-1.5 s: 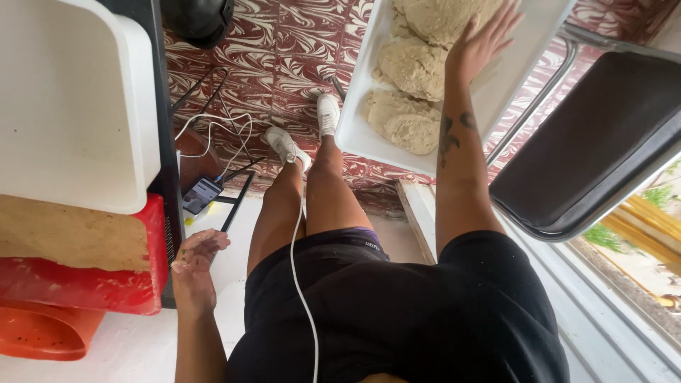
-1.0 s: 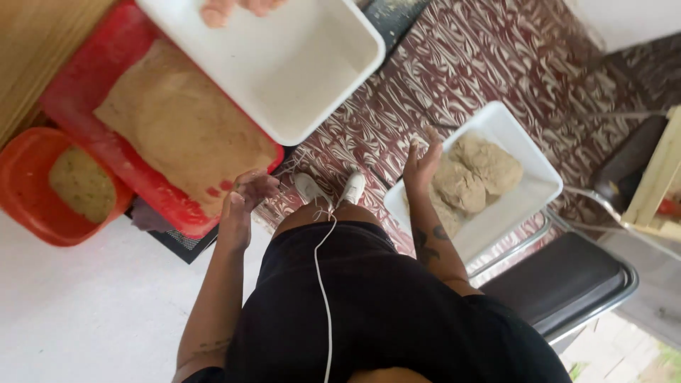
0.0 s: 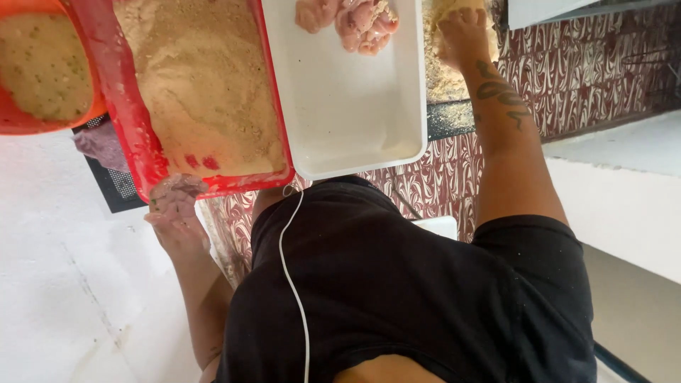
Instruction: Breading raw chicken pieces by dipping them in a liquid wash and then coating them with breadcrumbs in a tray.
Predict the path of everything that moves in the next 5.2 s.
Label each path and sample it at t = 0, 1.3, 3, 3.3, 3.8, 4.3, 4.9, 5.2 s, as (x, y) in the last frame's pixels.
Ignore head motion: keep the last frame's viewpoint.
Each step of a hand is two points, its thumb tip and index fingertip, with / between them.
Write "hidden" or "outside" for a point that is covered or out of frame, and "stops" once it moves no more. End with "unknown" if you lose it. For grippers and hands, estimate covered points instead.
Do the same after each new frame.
breaded chicken cutlet: (458, 11) outside hidden (37, 76) (88, 81) (8, 18) (100, 73) (57, 74)
left hand: (147, 219)/(178, 181) (181, 217)/(204, 179) (23, 364)/(51, 313) outside/(17, 327) outside/(28, 324) outside/(40, 326) outside/(18, 331) outside/(32, 331)
right hand: (446, 47)/(442, 24) outside outside (23, 90)/(21, 92) (73, 95)/(70, 95) outside (81, 85)/(85, 83) (29, 80)/(24, 76)

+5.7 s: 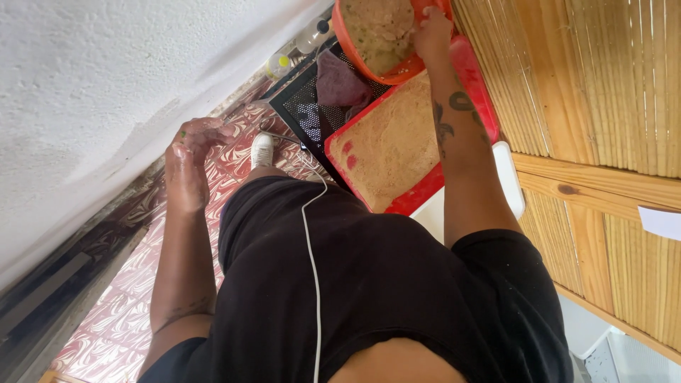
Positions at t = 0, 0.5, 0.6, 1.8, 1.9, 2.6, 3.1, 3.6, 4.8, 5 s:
breaded chicken cutlet: (382, 17) (373, 17) (371, 16) (432, 103) (438, 111) (394, 144) (394, 144) hidden hidden hidden
left hand: (176, 146)/(219, 139) (172, 150)/(208, 140) (175, 151)/(208, 137) (183, 118)/(231, 108) (201, 120)/(242, 109) (283, 191)/(300, 170) (295, 214)/(305, 189) (278, 225)/(284, 198) (307, 104)/(348, 104) (308, 86)/(354, 93)
right hand: (410, 29)/(422, 9) (386, 36)/(389, 15) (390, 30)/(388, 14) unknown

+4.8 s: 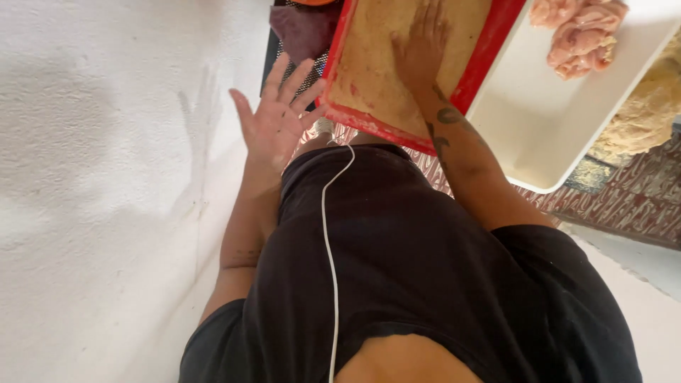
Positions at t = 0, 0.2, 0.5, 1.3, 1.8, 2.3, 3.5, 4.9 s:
left hand: (230, 97)/(284, 59) (224, 78)/(283, 42) (204, 85)/(261, 44) (205, 72)/(264, 29) (198, 83)/(250, 40) (175, 87)/(227, 41) (166, 87)/(218, 48) (143, 96)/(193, 52)
right hand: (396, 25)/outside (381, 35)/(418, 3) (349, 44)/(376, 9) (384, 27)/outside (354, 47)/(371, 8) (434, 47)/(459, 35) (406, 4)/outside (362, 40)/outside

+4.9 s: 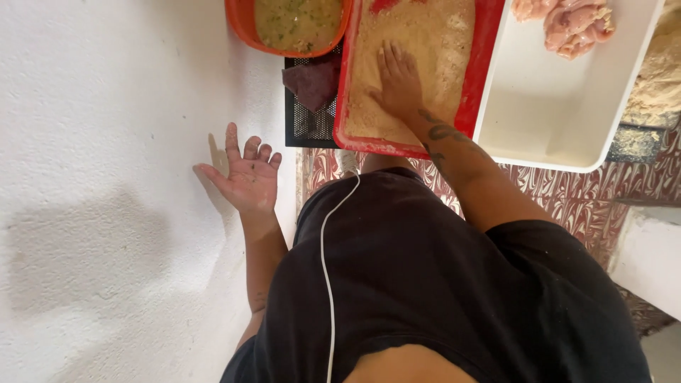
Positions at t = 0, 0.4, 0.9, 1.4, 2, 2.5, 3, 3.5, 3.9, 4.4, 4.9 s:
breaded chicken cutlet: hidden hidden (410, 55) (398, 53) (393, 71) hidden hidden hidden hidden hidden hidden
left hand: (198, 165)/(232, 122) (199, 168)/(232, 126) (199, 168)/(231, 129) (197, 173)/(232, 138) (195, 173)/(229, 141) (202, 169)/(235, 137) (203, 165)/(238, 133) (204, 165)/(239, 135) (203, 160)/(239, 131) (204, 172)/(240, 141) (275, 199)/(289, 182)
right hand: (367, 77)/(388, 35) (358, 101)/(361, 60) (406, 49)/(426, 34) (402, 45)/(421, 29) (399, 59)/(426, 60) unknown

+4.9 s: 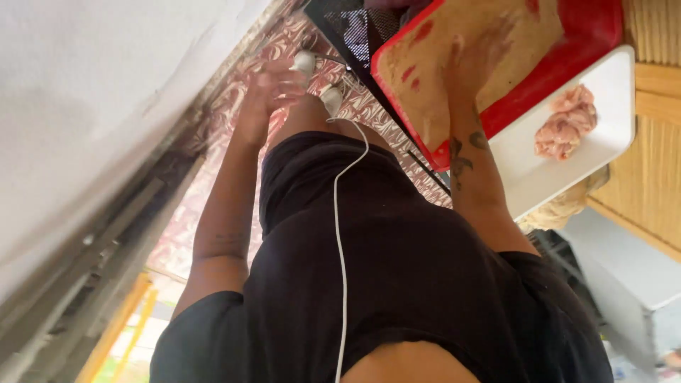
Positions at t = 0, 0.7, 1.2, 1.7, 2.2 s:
left hand: (271, 74)/(293, 67) (373, 71)/(360, 43) (386, 52)/(368, 23) (374, 65)/(354, 51) (293, 121)/(278, 112)
right hand: (453, 35)/(495, 10) (486, 26)/outside (488, 28)/outside (485, 25)/outside (456, 32)/(496, 9)

